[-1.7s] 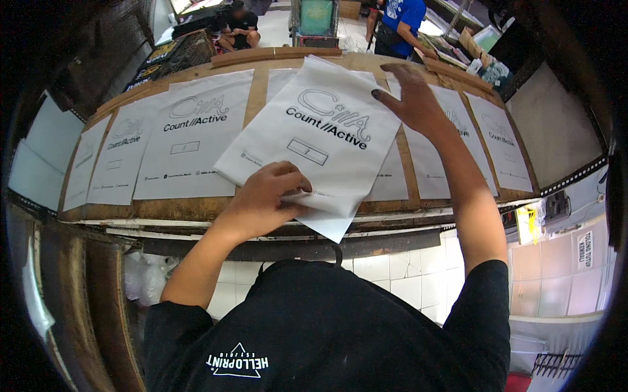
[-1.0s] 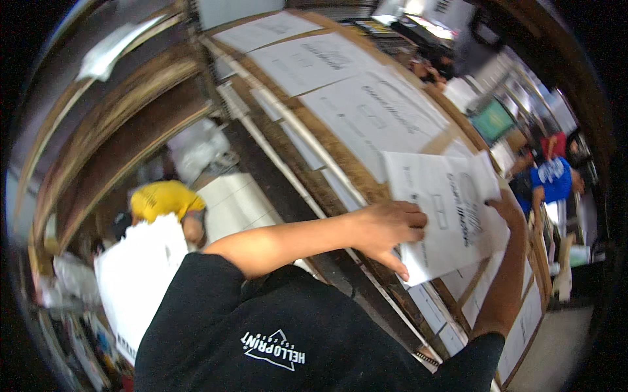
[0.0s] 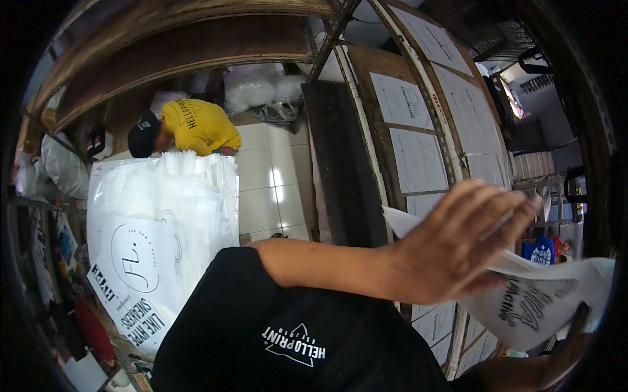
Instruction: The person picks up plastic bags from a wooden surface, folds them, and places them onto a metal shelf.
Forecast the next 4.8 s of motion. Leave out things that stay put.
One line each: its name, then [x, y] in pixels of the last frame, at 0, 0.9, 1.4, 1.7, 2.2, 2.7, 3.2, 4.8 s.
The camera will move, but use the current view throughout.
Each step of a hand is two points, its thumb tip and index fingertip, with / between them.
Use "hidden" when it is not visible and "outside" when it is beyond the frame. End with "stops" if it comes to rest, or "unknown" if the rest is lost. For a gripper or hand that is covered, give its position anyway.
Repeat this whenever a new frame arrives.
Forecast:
stack of white printed plastic bags: [520, 299] [340, 218] [331, 224] [323, 204] [315, 179] [279, 213] [276, 192] [282, 193]
white Count//Active plastic bag: hidden hidden hidden hidden hidden [332, 166] [326, 138] [340, 116]
left hand: [499, 293]/[535, 209] [325, 198]/[326, 191] [303, 190]/[307, 194] [297, 180]/[302, 186] [276, 192]/[274, 187] [280, 194]/[281, 193] [275, 195]/[268, 198] [273, 207]/[269, 206]
right hand: [582, 309]/[593, 299] [383, 200]/[388, 189] [376, 190]/[377, 185] [364, 172]/[362, 167] [340, 135]/[337, 134] [360, 118]/[359, 115] [360, 112]/[355, 107] [330, 122]/[329, 121]

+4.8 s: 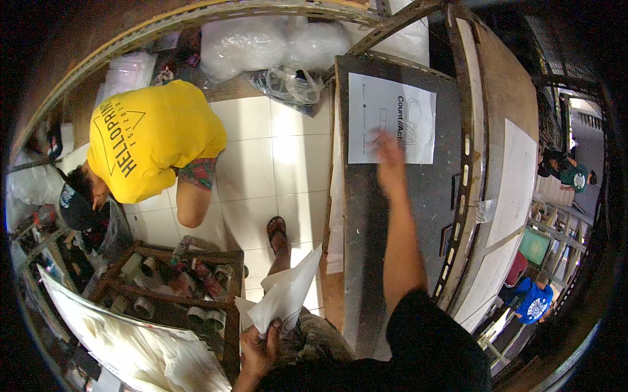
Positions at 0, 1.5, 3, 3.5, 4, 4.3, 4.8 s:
stack of white printed plastic bags: [280, 294] [271, 359] [286, 328] [291, 325] [284, 323] [285, 320] [285, 317]
white Count//Active plastic bag: hidden [319, 233] [387, 200] stops
left hand: [266, 330]/[261, 324] [263, 372]/[258, 367] [272, 348]/[261, 342] [279, 345]/[274, 343] [263, 350]/[266, 341] [269, 342]/[259, 334] [273, 339]/[265, 332]
right hand: [378, 145]/[375, 136] [397, 195]/[398, 185] [400, 173]/[417, 167] [388, 143]/[415, 143] [435, 155]/[446, 153] [438, 152]/[444, 155] [435, 148]/[440, 149]

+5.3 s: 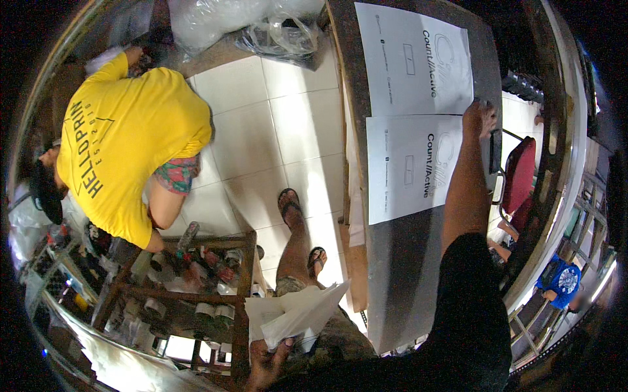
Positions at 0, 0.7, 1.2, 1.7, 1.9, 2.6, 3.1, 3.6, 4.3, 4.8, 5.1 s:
stack of white printed plastic bags: [296, 316] [293, 322] [294, 328] [315, 374] outside outside [314, 390] [319, 361] [319, 357] [325, 363] [331, 360]
white Count//Active plastic bag: [415, 168] [419, 156] stops
white Count//Active plastic bag: hidden hidden hidden hidden hidden outside [369, 249] [416, 217] [413, 211] [414, 223] [417, 240]
left hand: [285, 346]/[271, 333] [280, 356]/[265, 346] [290, 358]/[282, 351] [296, 386]/[293, 373] outside outside outside [305, 376]/[294, 374] [310, 375]/[301, 371] [321, 378]/[316, 375] [321, 377]/[319, 375]
right hand: [472, 102]/[482, 103] [466, 148]/[472, 148] [462, 145]/[471, 144] [332, 361]/[324, 353] [346, 382]/[343, 376] outside [432, 239]/[436, 230] [463, 217]/[466, 214] [455, 205]/[463, 204] [408, 214]/[433, 207] [397, 243]/[411, 228]

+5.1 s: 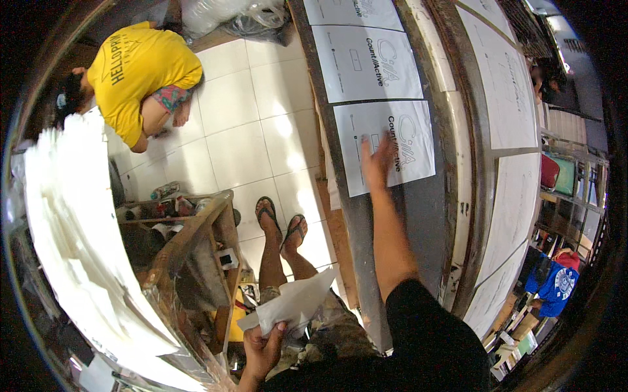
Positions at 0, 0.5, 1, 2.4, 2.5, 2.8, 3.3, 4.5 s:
stack of white printed plastic bags: [289, 304] [273, 330] [265, 380] [290, 334] [292, 334] [292, 337] [281, 377] [267, 383]
white Count//Active plastic bag: hidden hidden [306, 340] [392, 214] [390, 214] [391, 222] stops
left hand: [274, 327]/[272, 328] [256, 344]/[259, 338] [264, 386]/[268, 376] [280, 347]/[273, 349] [279, 348]/[272, 348] [275, 350]/[271, 347] [269, 382]/[268, 371] [258, 391]/[260, 387]
right hand: [358, 144]/[372, 134] [293, 309]/[291, 301] [329, 307]/[331, 298] [438, 200]/[444, 198] [435, 196]/[445, 196] [331, 291]/[322, 274] [304, 366]/[299, 360] [398, 300]/[400, 293]

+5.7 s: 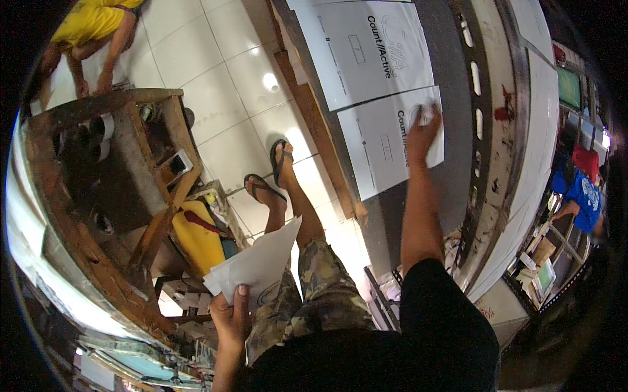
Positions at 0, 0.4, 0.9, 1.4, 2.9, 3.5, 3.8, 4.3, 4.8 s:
stack of white printed plastic bags: [255, 267] [236, 291] [240, 320] [250, 319] [302, 288] [293, 305] [310, 332] outside hidden
white Count//Active plastic bag: hidden hidden [274, 291] [350, 234] [398, 211] [397, 217] [397, 217] [397, 217] hidden
left hand: [236, 287]/[238, 290] [215, 301]/[217, 294] [231, 324]/[234, 320] [240, 335]/[239, 327] [302, 304]/[296, 301] [292, 315]/[288, 308] [285, 334]/[282, 323] [283, 374]/[270, 355] unknown
right hand: [411, 115]/[421, 106] [263, 264]/[261, 253] [304, 266]/[305, 258] [402, 233]/[404, 227] [387, 214]/[397, 201] [334, 292]/[333, 286] [350, 333]/[348, 325] outside unknown

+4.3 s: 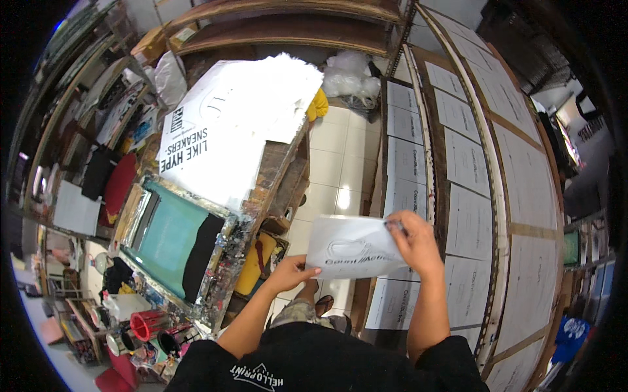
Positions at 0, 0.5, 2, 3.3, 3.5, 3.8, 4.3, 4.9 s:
stack of white printed plastic bags: [355, 248] [377, 141] [374, 53] outside outside outside outside outside
left hand: [318, 271]/[316, 263] [314, 161]/[315, 164] [327, 67]/[326, 71] [339, 1]/outside outside outside outside outside
right hand: [391, 227]/[391, 222] [421, 81]/[423, 77] [400, 12]/[402, 12] outside outside outside outside outside

